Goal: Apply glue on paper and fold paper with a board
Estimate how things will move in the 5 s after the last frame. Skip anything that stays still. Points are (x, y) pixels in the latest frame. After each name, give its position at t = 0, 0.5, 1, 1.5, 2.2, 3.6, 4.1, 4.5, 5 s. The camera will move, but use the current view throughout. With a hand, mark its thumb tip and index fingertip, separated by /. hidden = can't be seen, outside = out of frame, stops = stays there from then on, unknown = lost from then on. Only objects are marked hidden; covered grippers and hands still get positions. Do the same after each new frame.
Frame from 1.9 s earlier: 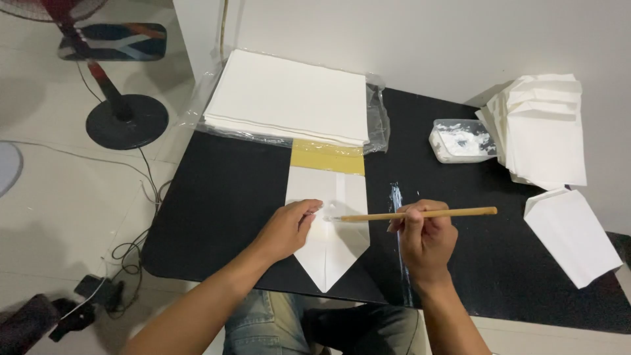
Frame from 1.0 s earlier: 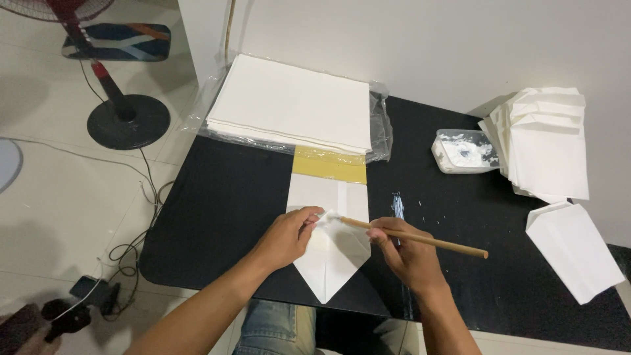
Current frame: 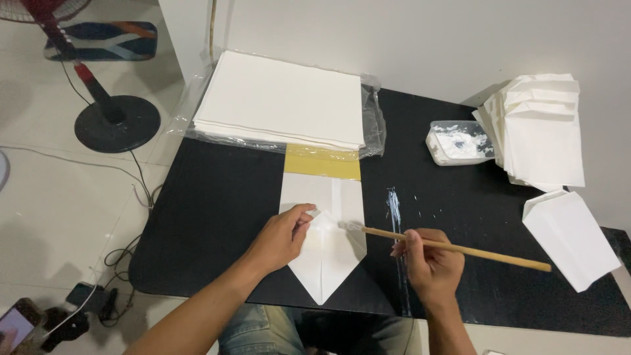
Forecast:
wooden glue brush: (446, 247) (447, 267) (400, 265) (432, 275) (437, 276) (422, 274) (426, 276) (426, 272) (411, 273)
left hand: (307, 226)/(314, 209) (307, 226)/(314, 209) (288, 205)/(302, 191) (292, 209)/(306, 193) (300, 214)/(311, 198) (301, 216)/(314, 201) (300, 218)/(315, 202) stops
right hand: (411, 233)/(405, 241) (409, 244)/(405, 252) (369, 248)/(365, 253) (407, 259)/(397, 261) (410, 259)/(408, 260) (396, 258)/(396, 259) (396, 252)/(397, 252) (401, 252)/(402, 253) (383, 257)/(383, 260)

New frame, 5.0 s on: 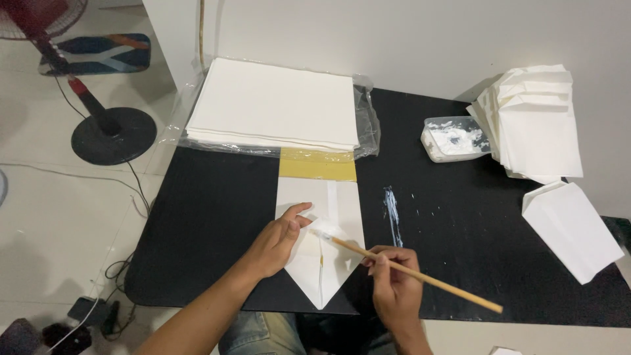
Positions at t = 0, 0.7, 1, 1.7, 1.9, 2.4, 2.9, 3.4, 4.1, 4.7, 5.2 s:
wooden glue brush: (409, 272) (444, 293) (393, 297) (438, 292) (408, 291) (396, 292) (389, 292) (382, 292) (403, 282) (511, 176) (481, 162)
left hand: (291, 223)/(311, 205) (296, 223)/(312, 206) (295, 223)/(312, 205) (292, 223)/(312, 206) (292, 222)/(311, 205) (290, 219)/(311, 203) (294, 220)/(312, 204) (294, 221)/(313, 204) (294, 224)/(313, 205) (305, 222)/(313, 205) (308, 246)/(314, 205)
right hand: (381, 256)/(381, 260) (412, 270)/(414, 268) (366, 275)/(370, 271) (408, 269)/(410, 268) (392, 281)/(398, 279) (358, 270)/(362, 267) (373, 282)/(375, 277) (360, 274)/(366, 267) (378, 261)/(381, 257) (492, 157)/(493, 159) (469, 153)/(473, 154)

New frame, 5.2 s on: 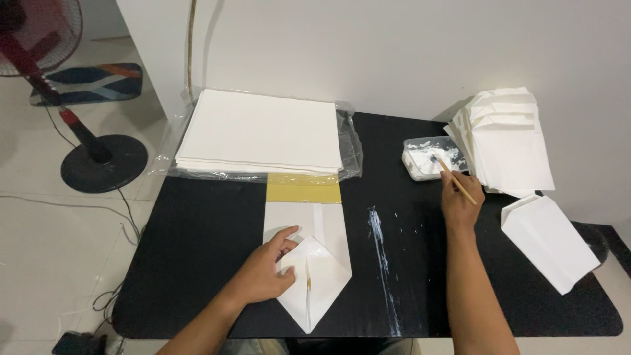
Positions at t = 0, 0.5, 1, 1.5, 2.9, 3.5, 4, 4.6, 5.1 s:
wooden glue brush: (456, 180) (420, 172) stops
left hand: (295, 270)/(299, 229) (295, 272)/(298, 227) (291, 262)/(301, 231) (293, 260)/(296, 228) (308, 344)/(307, 282) (299, 342)/(307, 318) (302, 335)/(311, 313) (296, 348)/(307, 319) (302, 307)/(306, 285)
right hand: (445, 172)/(449, 173) (350, 268)/(349, 245) (320, 268)/(314, 250) (317, 263)/(316, 239) (314, 339)/(306, 296) (315, 342)/(308, 317) (324, 332)/(315, 317) (327, 325)/(321, 314) (325, 313)/(320, 295)

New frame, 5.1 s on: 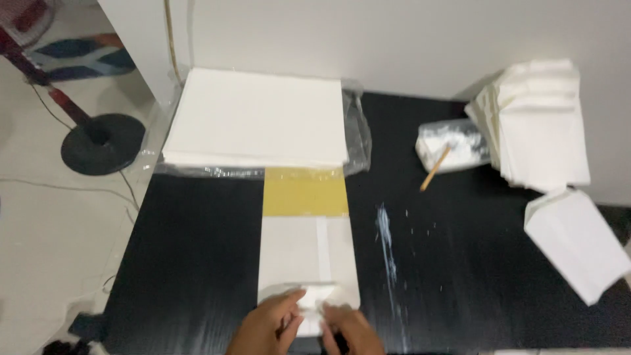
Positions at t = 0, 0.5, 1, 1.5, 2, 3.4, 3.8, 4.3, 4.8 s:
wooden glue brush: (435, 169) (435, 169) (462, 149) (514, 154) (545, 177) (420, 303) (401, 295) (384, 302) (412, 318)
white paper bag with pointed flaps: (309, 271) (307, 273) (299, 265) (285, 265) (302, 271) (305, 278) (303, 280) (309, 279) (309, 282)
left hand: (300, 320)/(304, 294) (310, 305)/(307, 281) (299, 327)/(297, 300) (315, 315)/(313, 305) (299, 333)/(297, 323) (305, 350)/(299, 286) stops
right hand: (324, 327)/(319, 308) (401, 233)/(415, 208) (461, 155)/(460, 149) (515, 148)/(511, 152) (565, 172)/(543, 175) (413, 292)/(406, 305) (394, 283)/(390, 286) (371, 293)/(375, 293) (392, 308)/(397, 306)

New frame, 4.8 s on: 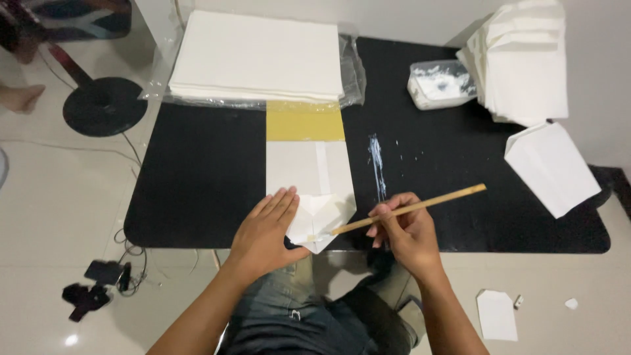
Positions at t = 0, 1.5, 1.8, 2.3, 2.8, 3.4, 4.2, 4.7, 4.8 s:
wooden glue brush: (400, 212) (426, 198) (431, 209) (410, 196) (409, 197) (404, 197) (537, 111) (509, 95) (505, 99)
left hand: (309, 253)/(297, 198) (316, 256)/(299, 197) (314, 253)/(298, 195) (314, 251)/(300, 194) (314, 251)/(300, 193) (318, 250)/(300, 193) (306, 258)/(299, 194) (290, 214)/(298, 197) (292, 215)/(297, 198)
right hand: (383, 204)/(387, 205) (399, 197)/(407, 192) (397, 219)/(391, 209) (381, 205)/(377, 210) (372, 205)/(370, 211) (372, 204)/(370, 212) (517, 92)/(510, 97) (503, 82)/(494, 87) (504, 84)/(493, 90)

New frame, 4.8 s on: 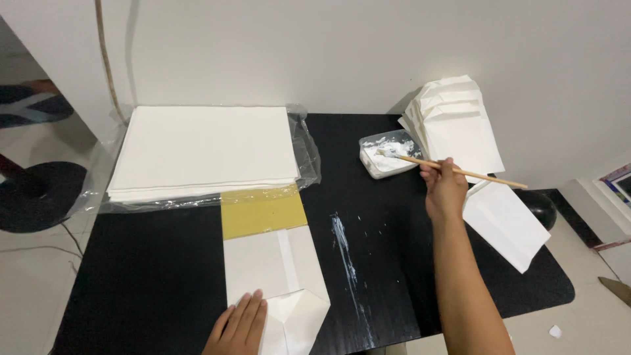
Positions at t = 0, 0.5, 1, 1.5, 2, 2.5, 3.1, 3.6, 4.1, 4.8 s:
wooden glue brush: (453, 170) (379, 279) (381, 297) (393, 303) (392, 299) (385, 303) (363, 307) (390, 314) (394, 315) (397, 310)
left hand: (259, 326)/(264, 302) outside/(265, 302) outside/(265, 302) stops
right hand: (448, 157)/(440, 162) (376, 267)/(368, 280) (366, 295)/(360, 302) (370, 309)/(365, 312) (368, 305)/(362, 307) (360, 311)/(352, 316) (338, 314)/(333, 317) (365, 320)/(361, 322) (373, 316)/(369, 317) (373, 316)/(368, 317)

